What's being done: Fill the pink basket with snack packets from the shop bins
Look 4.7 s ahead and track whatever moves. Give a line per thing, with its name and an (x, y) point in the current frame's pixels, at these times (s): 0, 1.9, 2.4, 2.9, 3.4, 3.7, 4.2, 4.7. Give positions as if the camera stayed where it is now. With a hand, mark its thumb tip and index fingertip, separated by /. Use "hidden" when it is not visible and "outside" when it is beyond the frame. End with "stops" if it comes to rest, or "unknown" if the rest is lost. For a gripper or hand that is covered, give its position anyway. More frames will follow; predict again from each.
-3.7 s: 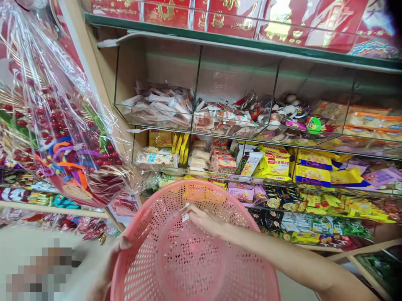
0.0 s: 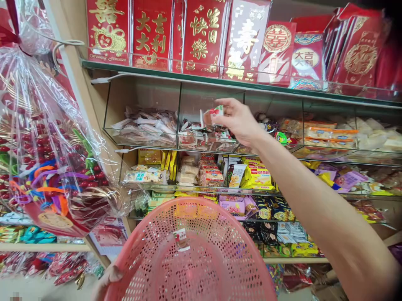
pink plastic basket: (190, 261) hidden hidden (189, 263) (196, 283) (195, 285) (194, 283) (194, 270)
small brown and white snack packet: (212, 116) hidden hidden (182, 238) (187, 241) (186, 244) hidden hidden
small brown and white snack packet: hidden hidden (217, 127) (222, 120) (190, 228) (185, 233) (183, 237) (185, 243)
right hand: (213, 118)/(213, 104) (209, 142)/(206, 135) (213, 135)/(219, 122) (221, 120)/(229, 99) (192, 235)/(183, 217) (192, 236)/(184, 228) (184, 246)/(181, 235) (189, 259)/(179, 237)

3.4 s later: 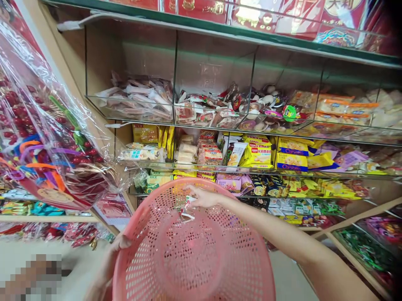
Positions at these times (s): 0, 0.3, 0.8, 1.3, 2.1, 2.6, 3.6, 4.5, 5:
pink plastic basket: (192, 247) (191, 248) (191, 247) (191, 237) (196, 228) (192, 229) hidden hidden hidden
small brown and white snack packet: (187, 203) (182, 207) (180, 211) (182, 215) (187, 212) (187, 211) (187, 209) hidden hidden
left hand: (133, 243)/(144, 222) (131, 246)/(140, 222) (132, 244)/(141, 222) (134, 241)/(141, 223) (138, 233)/(147, 220) (141, 236)/(149, 223) unknown
right hand: (189, 208)/(181, 193) (189, 210)/(182, 203) (181, 218)/(179, 209) (186, 229)/(177, 210) (189, 223)/(181, 204) (189, 223)/(182, 203) (190, 225)/(183, 200) (176, 156)/(170, 142) (190, 103)/(196, 111)

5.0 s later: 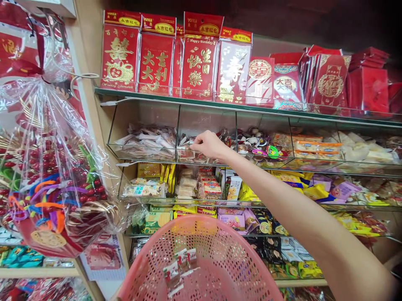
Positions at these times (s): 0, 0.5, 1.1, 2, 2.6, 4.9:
pink plastic basket: hidden (200, 280) (205, 299) (203, 300) (203, 300) hidden
small brown and white snack packet: hidden (173, 277) (177, 267) (176, 267) (176, 266) hidden
small brown and white snack packet: (188, 150) (197, 135) (191, 253) (194, 251) hidden hidden
right hand: (191, 146)/(196, 152) (210, 130)/(210, 136) (191, 245)/(191, 249) (183, 292)/(179, 293) (197, 270)/(185, 245) (208, 141)/(201, 127)

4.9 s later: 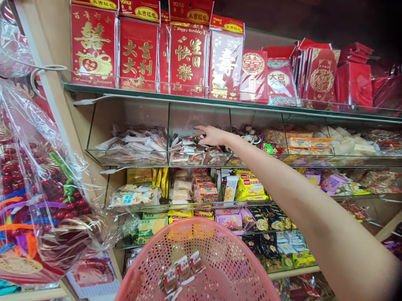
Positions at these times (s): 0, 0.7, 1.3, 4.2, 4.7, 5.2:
pink plastic basket: hidden (199, 293) outside hidden outside outside
small brown and white snack packet: (201, 138) (200, 223) (189, 266) hidden hidden hidden
small brown and white snack packet: hidden hidden hidden (199, 204) (203, 252) (201, 261)
right hand: (201, 143)/(193, 128) (204, 227)/(200, 214) (194, 261)/(189, 262) (211, 205)/(210, 201) (201, 242)/(207, 249) (204, 260)/(205, 260)

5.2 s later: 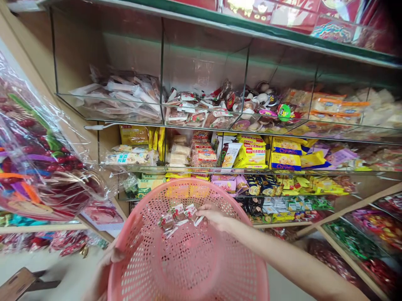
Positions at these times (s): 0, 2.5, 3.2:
pink plastic basket: (187, 246) (184, 237) (187, 249)
small brown and white snack packet: hidden (195, 145) (180, 212)
right hand: (196, 213)/(197, 214) (201, 141)/(196, 130) (184, 212)/(184, 209)

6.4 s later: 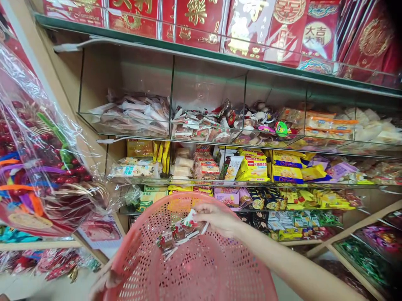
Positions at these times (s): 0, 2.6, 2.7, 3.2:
pink plastic basket: (187, 254) (187, 253) (188, 256) (190, 264)
small brown and white snack packet: (195, 222) (187, 223) (188, 223) hidden
small brown and white snack packet: hidden (184, 188) (182, 204) (179, 226)
right hand: (193, 218)/(191, 215) (198, 186)/(193, 174) (195, 202)/(187, 193) (188, 225)/(178, 219)

